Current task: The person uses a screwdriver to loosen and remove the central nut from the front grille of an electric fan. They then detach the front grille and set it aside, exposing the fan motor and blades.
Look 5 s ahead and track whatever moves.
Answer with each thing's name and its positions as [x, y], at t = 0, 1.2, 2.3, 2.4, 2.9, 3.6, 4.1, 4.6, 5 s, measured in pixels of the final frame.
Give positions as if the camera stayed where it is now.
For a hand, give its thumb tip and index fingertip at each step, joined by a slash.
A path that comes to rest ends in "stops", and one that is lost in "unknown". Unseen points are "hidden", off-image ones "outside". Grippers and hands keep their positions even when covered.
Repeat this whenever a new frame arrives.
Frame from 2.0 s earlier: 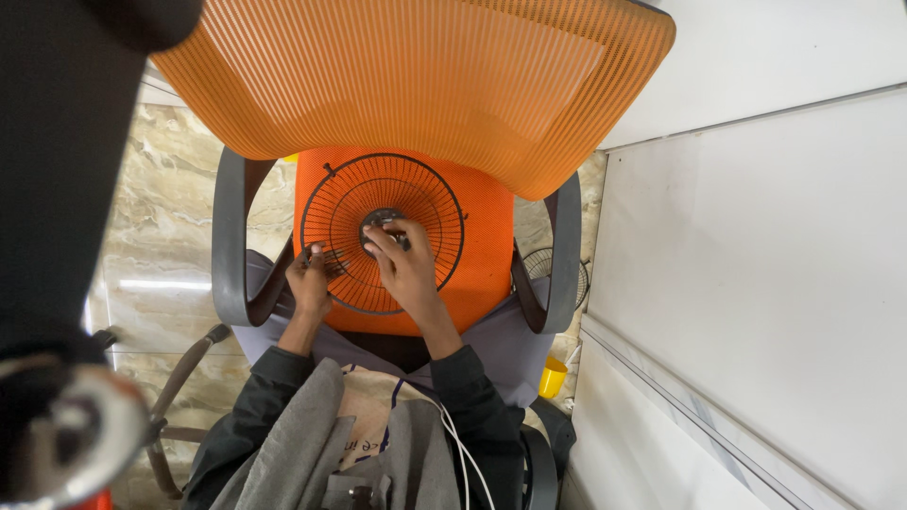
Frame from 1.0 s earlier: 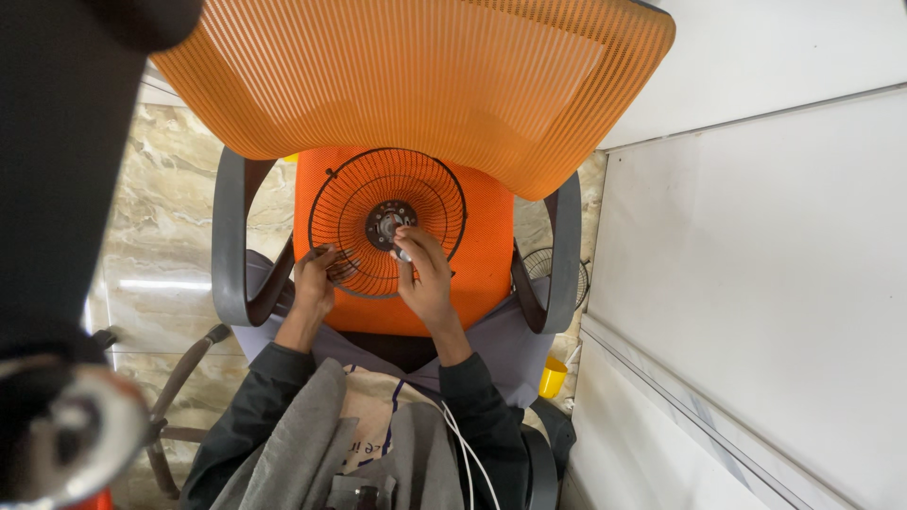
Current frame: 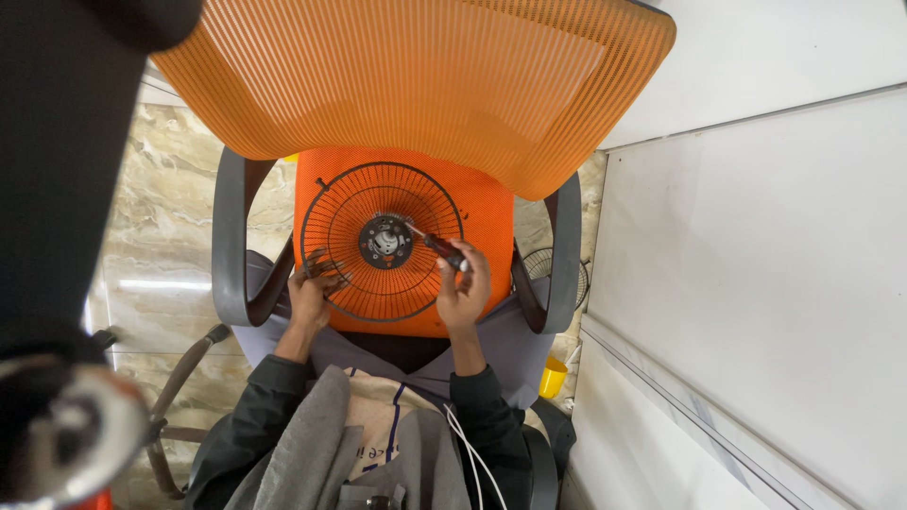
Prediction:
black wire fan grille: [384, 241] [392, 234] [394, 234] [399, 237] [394, 232] [395, 239] [390, 229] [393, 225] [417, 224]
dark-handled screwdriver: [442, 249] [412, 248] [392, 240] [391, 244] [406, 260] [511, 272] [519, 267] [492, 251] [516, 262]
silver fan motor: [384, 242] [392, 235] hidden hidden [396, 232] [395, 238] [391, 230] stops
left hand: [332, 278]/[325, 249] [339, 275]/[334, 246] [342, 277]/[340, 251] [346, 278]/[343, 250] [337, 277]/[334, 245] [334, 272]/[330, 242] [328, 262]/[323, 233] [288, 234]/[326, 224] [384, 232]/[382, 221]
right hand: [440, 262]/[460, 245] [397, 254]/[422, 242] [383, 250]/[385, 224] [371, 250]/[385, 228] [397, 262]/[401, 252] [519, 265]/[534, 269] [495, 249]/[510, 244] [472, 240]/[478, 230] [497, 245]/[506, 236]

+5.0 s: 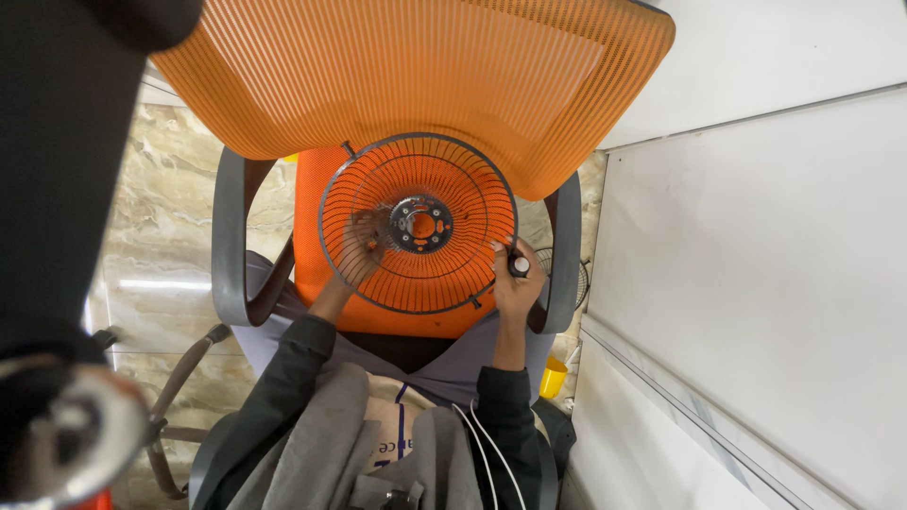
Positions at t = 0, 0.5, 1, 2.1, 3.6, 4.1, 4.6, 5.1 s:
black wire fan grille: [419, 224] [424, 199] [411, 183] [399, 175] stops
dark-handled screwdriver: [517, 262] [514, 249] [501, 234] [487, 208] [451, 236] [430, 250] [451, 258] [456, 256]
silver fan motor: [395, 227] [391, 235] [391, 267] [388, 271] [388, 272] [389, 257] [395, 241] [395, 245]
left hand: [386, 232]/[383, 221] [377, 248]/[384, 239] [370, 277]/[383, 275] [358, 221]/[343, 193] [379, 314]/[395, 255] [399, 281]/[395, 244] [404, 266]/[383, 213] [399, 267]/[386, 227]
right hand: [499, 246]/[507, 237] [500, 230]/[506, 224] [487, 216]/[494, 209] [472, 193]/[476, 190] [432, 221]/[439, 218] [407, 242]/[426, 236] [429, 249]/[443, 245] [435, 246]/[440, 240]

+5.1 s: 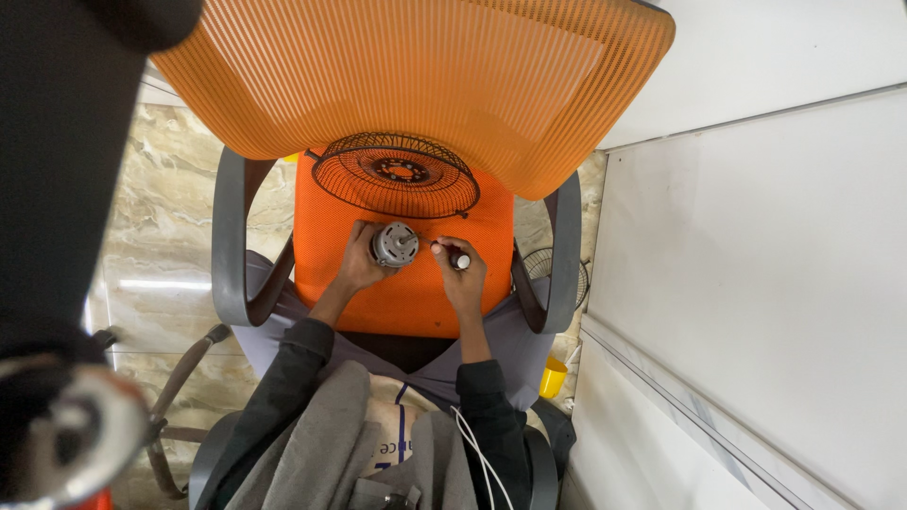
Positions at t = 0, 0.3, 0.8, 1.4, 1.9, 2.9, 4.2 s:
dark-handled screwdriver: [456, 256] [460, 253] [468, 256] [470, 253] [467, 246] [468, 247] [469, 230]
left hand: [399, 268]/[386, 228] [391, 253]/[396, 221] [391, 258]/[377, 214] [377, 262]/[388, 220] [376, 257]/[390, 228] [417, 266]/[382, 215] [404, 260]/[392, 210]
right hand: [435, 247]/[440, 241] [447, 245]/[451, 241] [473, 249]/[480, 247] [482, 246]/[490, 241] [459, 243]/[470, 238] [469, 247]/[480, 241] [499, 227]/[497, 224]

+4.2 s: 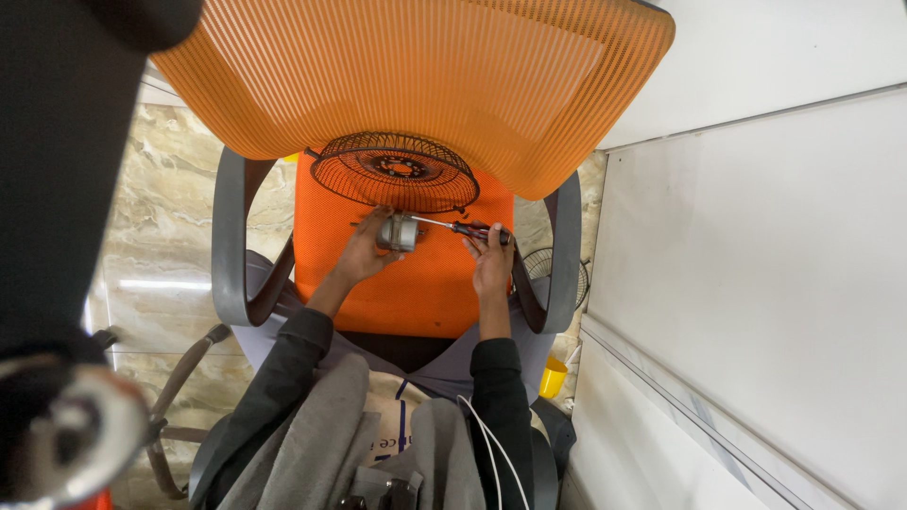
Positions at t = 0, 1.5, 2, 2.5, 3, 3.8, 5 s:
right hand: [498, 226]/[496, 223] [495, 229]/[487, 232] [494, 228]/[488, 231] [495, 229]/[487, 232] [494, 230]/[487, 231] [476, 238]/[476, 233] [480, 221]/[483, 223]

